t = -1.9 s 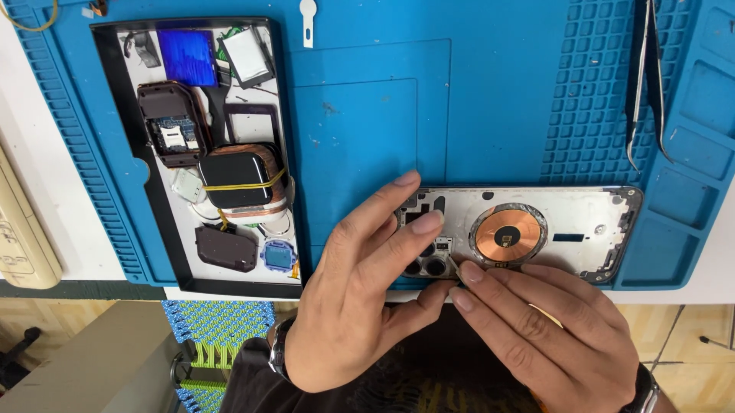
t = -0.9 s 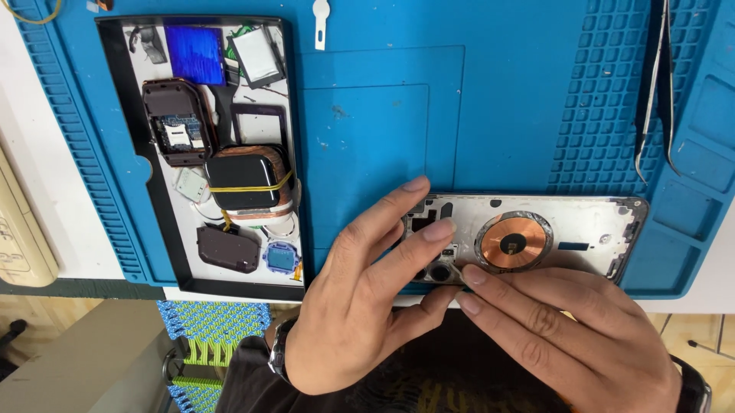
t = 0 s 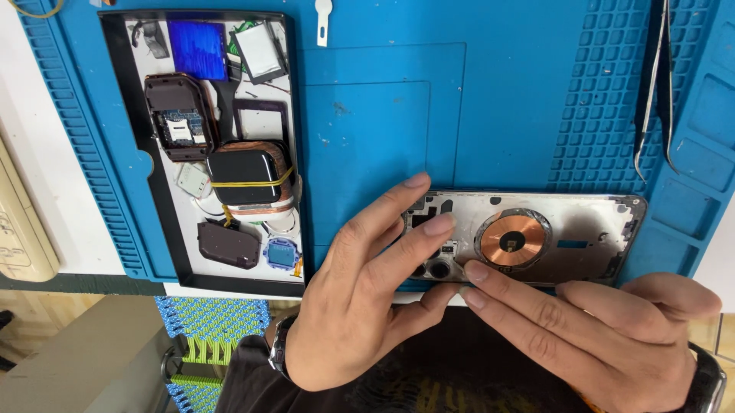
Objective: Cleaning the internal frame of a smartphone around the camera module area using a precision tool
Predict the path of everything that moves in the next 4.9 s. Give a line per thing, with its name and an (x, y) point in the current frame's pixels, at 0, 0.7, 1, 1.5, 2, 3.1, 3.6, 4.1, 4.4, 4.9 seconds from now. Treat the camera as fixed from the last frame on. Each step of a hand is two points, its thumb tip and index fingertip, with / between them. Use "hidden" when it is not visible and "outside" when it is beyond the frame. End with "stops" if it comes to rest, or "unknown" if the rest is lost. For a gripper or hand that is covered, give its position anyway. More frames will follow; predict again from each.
right hand: (503, 378)/(479, 278) (520, 321)/(488, 279) (508, 332)/(478, 279) (517, 332)/(476, 274) (515, 382)/(475, 272) (530, 381)/(477, 272) (534, 390)/(481, 271) (526, 353)/(476, 269) (522, 334)/(472, 267) (522, 317)/(473, 266)

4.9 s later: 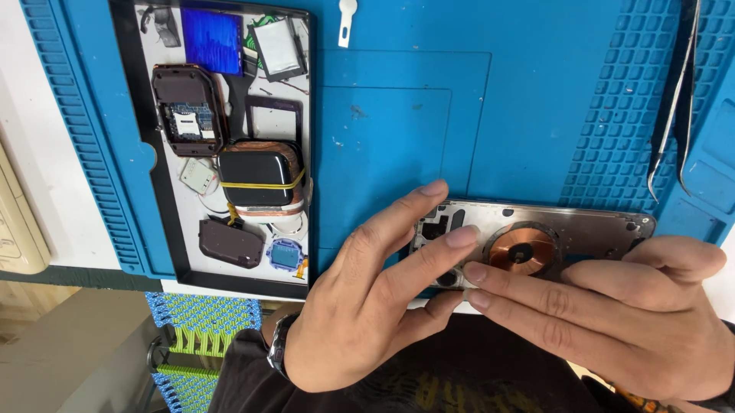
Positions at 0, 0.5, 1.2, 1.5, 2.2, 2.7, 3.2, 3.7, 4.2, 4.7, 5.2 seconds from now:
smartphone frame with copper coil: (532, 249) (534, 252) (534, 261) (531, 263) (531, 263) (530, 265) (485, 320) (472, 303) (470, 292) (462, 285) (463, 272)
precision knife with orange patterned handle: hidden hidden (624, 404) outside (713, 403) (674, 367) outside outside outside (535, 395) (516, 364)
left hand: (469, 299)/(465, 233) (474, 301)/(467, 238) (475, 310)/(474, 252) outside outside outside outside (504, 405)/(383, 391) (490, 407)/(448, 324) outside/(440, 309) (472, 380)/(435, 289)
right hand: (534, 327)/(487, 274) (540, 326)/(494, 274) outside/(562, 363) outside (597, 389)/(700, 404) (576, 376)/(663, 376) outside outside outside/(655, 372) (463, 329)/(469, 311) (454, 304)/(453, 278)

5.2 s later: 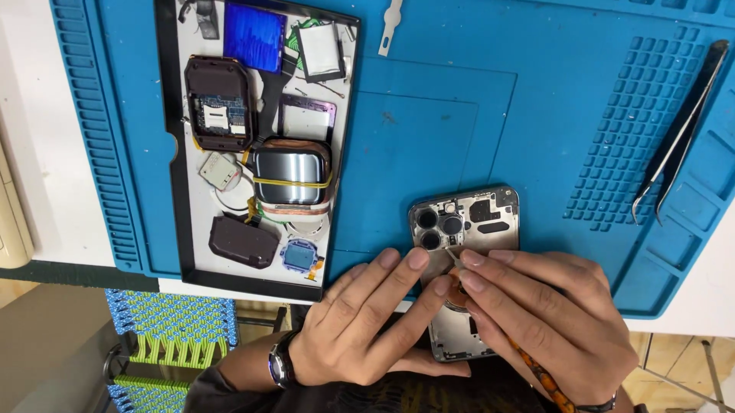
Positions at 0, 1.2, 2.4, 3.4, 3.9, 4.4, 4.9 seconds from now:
precision knife with orange patterned handle: (523, 353) (514, 361) (524, 381) (520, 366) stops
right hand: (462, 299)/(462, 273) (476, 298)/(458, 273) (478, 309)/(461, 281) (478, 301)/(457, 273) stops

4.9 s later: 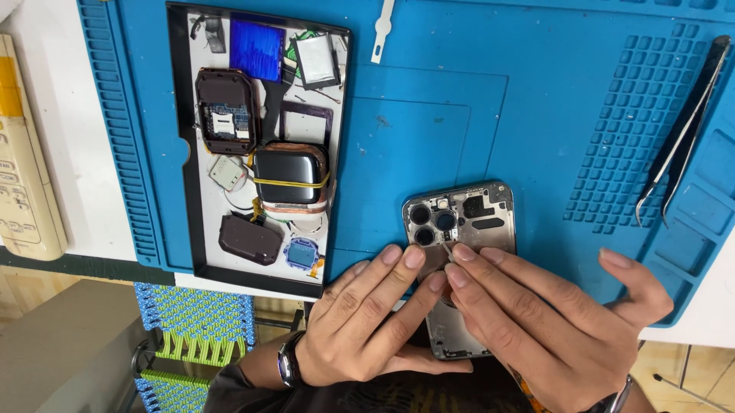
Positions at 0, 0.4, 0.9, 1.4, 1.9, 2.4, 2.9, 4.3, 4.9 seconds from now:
smartphone frame with copper coil: (464, 270) (466, 271) (465, 275) (469, 282) (463, 278) (463, 276) (465, 276) (491, 275) (490, 270)
precision knife with orange patterned handle: (508, 363) (511, 361) (517, 367) (520, 377) (513, 370) (517, 371) (517, 371) (544, 378) (534, 362)
left hand: (472, 369)/(438, 280) (472, 369)/(437, 280) (470, 369)/(439, 279) (469, 378)/(440, 284) (472, 374)/(439, 279) (474, 372)/(439, 279) (470, 373)/(438, 283) (487, 368)/(449, 279) (487, 365)/(450, 277)
right hand: (469, 295)/(451, 271) (473, 295)/(457, 274) (482, 288)/(456, 271) (473, 298)/(453, 279) (470, 292)/(449, 271) (474, 294)/(454, 275) (479, 294)/(455, 274) (485, 287)/(469, 279) (469, 304)/(460, 273)

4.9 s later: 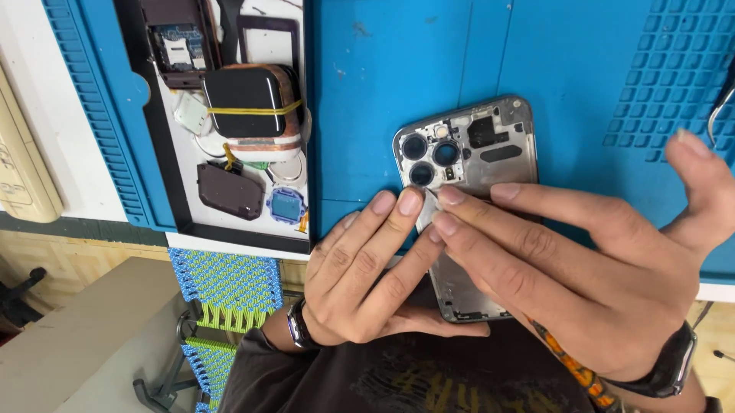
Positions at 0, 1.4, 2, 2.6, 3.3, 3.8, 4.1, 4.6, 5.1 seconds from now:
smartphone frame with copper coil: (473, 209) (465, 240) (470, 269) (447, 237) (460, 230) (463, 226) (467, 222) stops
precision knife with orange patterned handle: (534, 325) (537, 334) outside (489, 356) (478, 348) (479, 340) (477, 338) (478, 334) (474, 332)
left hand: (484, 330)/(438, 229) (488, 347)/(434, 237) (419, 401)/(413, 395) (423, 335)/(370, 306) (464, 350)/(400, 291) (412, 251)/(384, 280) (408, 250)/(382, 286) (443, 281)/(383, 290) (478, 307)/(387, 294)
right hand: (457, 257)/(446, 221) (462, 252)/(447, 219) outside (429, 270)/(427, 250) (438, 278)/(432, 249) (440, 272)/(440, 250) (445, 265)/(436, 242) (450, 252)/(428, 245) (447, 256)/(427, 237)

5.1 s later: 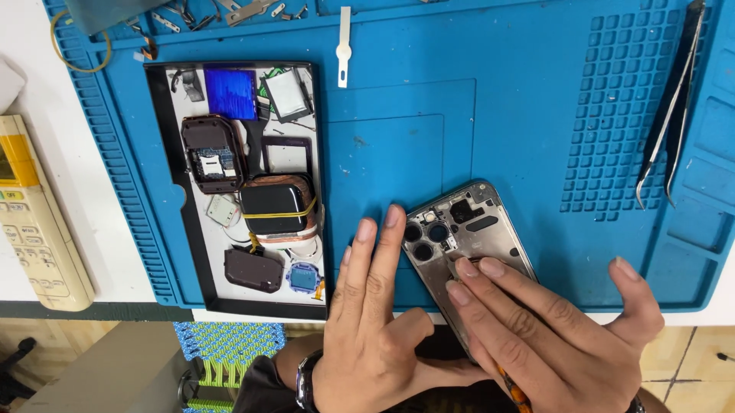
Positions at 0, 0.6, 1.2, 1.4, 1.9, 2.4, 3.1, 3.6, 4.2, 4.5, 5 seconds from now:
left hand: (500, 347)/(418, 342) (424, 301)/(411, 336) (414, 298)/(410, 326) (411, 295)/(405, 334) (408, 294)/(405, 330) (417, 292)/(405, 335) (405, 296)/(413, 280) (405, 290)/(407, 336) (413, 300)/(412, 331) (405, 298)/(414, 323) (409, 290)/(408, 335)
right hand: (470, 306)/(450, 290) (455, 339)/(451, 284) (474, 322)/(452, 294) (473, 329)/(449, 295) (465, 309)/(446, 296) (468, 345)/(456, 287) (465, 332)/(448, 296) (453, 369)/(459, 278) (465, 326)/(447, 296) (459, 308)/(445, 297) (464, 311)/(444, 297)

